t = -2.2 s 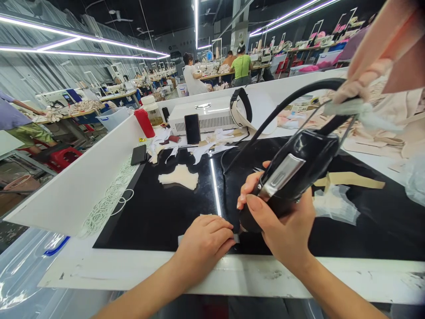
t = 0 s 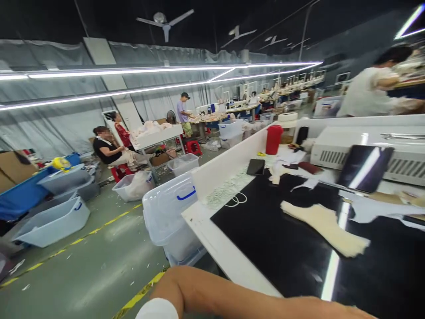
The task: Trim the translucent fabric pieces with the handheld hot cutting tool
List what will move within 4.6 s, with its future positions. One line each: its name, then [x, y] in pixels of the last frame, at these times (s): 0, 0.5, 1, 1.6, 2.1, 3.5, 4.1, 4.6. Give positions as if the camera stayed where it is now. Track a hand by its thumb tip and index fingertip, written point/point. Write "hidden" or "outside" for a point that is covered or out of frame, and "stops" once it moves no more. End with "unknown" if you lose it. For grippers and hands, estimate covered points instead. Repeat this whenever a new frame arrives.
translucent Y-shaped fabric piece: hidden outside outside outside outside [355, 318] [348, 317] [350, 317]

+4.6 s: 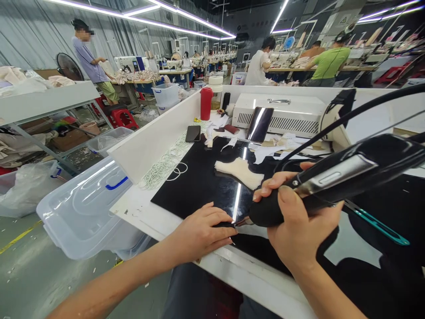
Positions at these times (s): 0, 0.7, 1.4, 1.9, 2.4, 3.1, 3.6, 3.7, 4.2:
black handheld hot cutting tool: [329, 182] [318, 186] [370, 177] [348, 179] [349, 181] [341, 196] [375, 181] [387, 176] [375, 181]
translucent Y-shaped fabric piece: [251, 229] [247, 228] [260, 229] [259, 228] [256, 229] [247, 231] [253, 223] [252, 221] [248, 216]
left hand: [232, 242]/[236, 234] [228, 235]/[234, 226] [244, 231]/[263, 215] [240, 244]/[259, 217] [239, 246]/[261, 217] [237, 248]/[266, 214] [237, 230]/[239, 226] [235, 220]/[234, 219] [251, 225]/[258, 209]
right hand: [276, 183]/[305, 170] [270, 189]/[296, 172] [306, 176]/[340, 165] [293, 179]/[321, 166] [295, 181]/[321, 169] [284, 200]/[304, 180] [313, 179]/[340, 166] [324, 176]/[355, 166] [310, 179]/[340, 171]

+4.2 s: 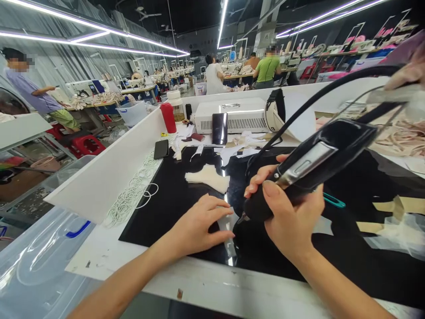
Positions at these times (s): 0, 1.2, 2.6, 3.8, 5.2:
black handheld hot cutting tool: [305, 173] [295, 182] [324, 174] [318, 186] [341, 196]
translucent Y-shaped fabric piece: [227, 226] [227, 231] [239, 230] [233, 236] [239, 234]
left hand: [232, 236]/[235, 215] [236, 262]/[241, 219] [235, 250]/[238, 249] [230, 244]/[241, 237] [233, 262]/[240, 244]
right hand: [260, 181]/[281, 168] [253, 193]/[271, 173] [286, 179]/[307, 162] [266, 197]/[283, 177] [282, 201]/[300, 179]

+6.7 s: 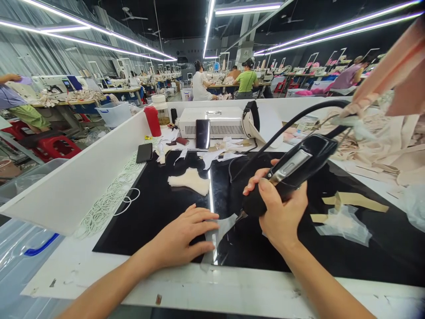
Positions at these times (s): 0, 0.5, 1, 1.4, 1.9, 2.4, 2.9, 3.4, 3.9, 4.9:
black handheld hot cutting tool: [289, 173] [281, 165] [311, 161] stops
translucent Y-shaped fabric piece: [218, 232] [214, 228] [213, 236] [194, 213] [186, 182] [190, 179] stops
translucent Y-shaped fabric piece: hidden [277, 220] [277, 220] [277, 220] [277, 220] [277, 220] [277, 220] [275, 218] [252, 230] [228, 223]
left hand: [212, 245]/[221, 228] [202, 224]/[203, 224] [208, 221]/[202, 226] [198, 208]/[192, 195] [180, 184]/[177, 184] [187, 177]/[186, 179] [209, 205]/[210, 206] [248, 231]/[258, 231] [242, 245]/[251, 239] [245, 257]/[247, 247]
right hand: [259, 177]/[275, 166] [289, 183]/[313, 162] [217, 225]/[213, 216] [211, 210]/[206, 214] [194, 186]/[191, 190] [197, 180]/[194, 181] [264, 245]/[257, 239] [268, 236]/[260, 238] [284, 268]/[276, 268] [342, 233]/[324, 228]

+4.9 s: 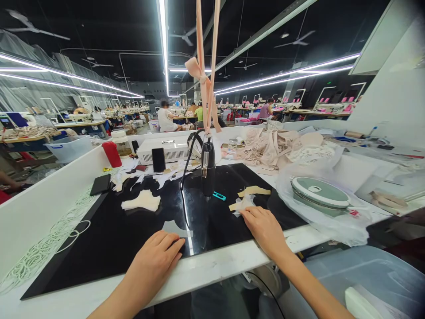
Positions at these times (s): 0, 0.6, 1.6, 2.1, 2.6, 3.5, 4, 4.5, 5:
thin translucent fabric piece: [246, 205] [264, 195] [189, 248] [174, 276] [153, 281] [149, 290] [144, 300] [151, 272] [171, 253]
left hand: [180, 251]/[185, 244] [182, 253]/[190, 248] [188, 280]/[188, 265] [171, 300]/[171, 282] [129, 283]/[130, 286] [129, 273]/[126, 286] [138, 313]/[135, 308] [137, 268]/[143, 269] [167, 244]/[165, 251]
right hand: [247, 216]/[240, 216] [268, 189]/[265, 190] unknown

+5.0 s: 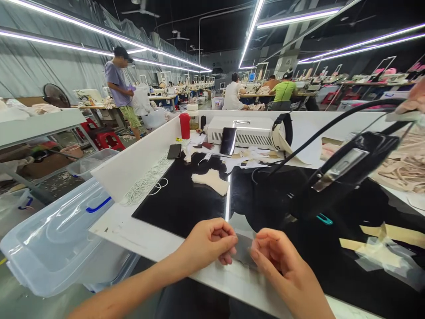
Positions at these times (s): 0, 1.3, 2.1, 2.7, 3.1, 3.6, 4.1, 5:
black handheld hot cutting tool: [339, 175] [339, 175] [339, 175] [339, 175] [324, 173] [308, 171] [300, 174] [295, 173]
translucent Y-shaped fabric piece: [240, 223] [240, 223] [243, 220] [251, 233] [254, 240] stops
thin translucent fabric piece: [244, 251] [240, 226] [243, 219] [251, 233] [254, 240] stops
left hand: [243, 240]/[234, 242] [235, 224]/[229, 227] [248, 232]/[247, 229] [248, 235]/[242, 233] [251, 243]/[241, 240] [249, 241]/[243, 240] [248, 241]/[243, 238] [250, 239]/[245, 235]
right hand: [251, 246]/[253, 242] [253, 227]/[246, 225] [252, 228]/[246, 226] unknown

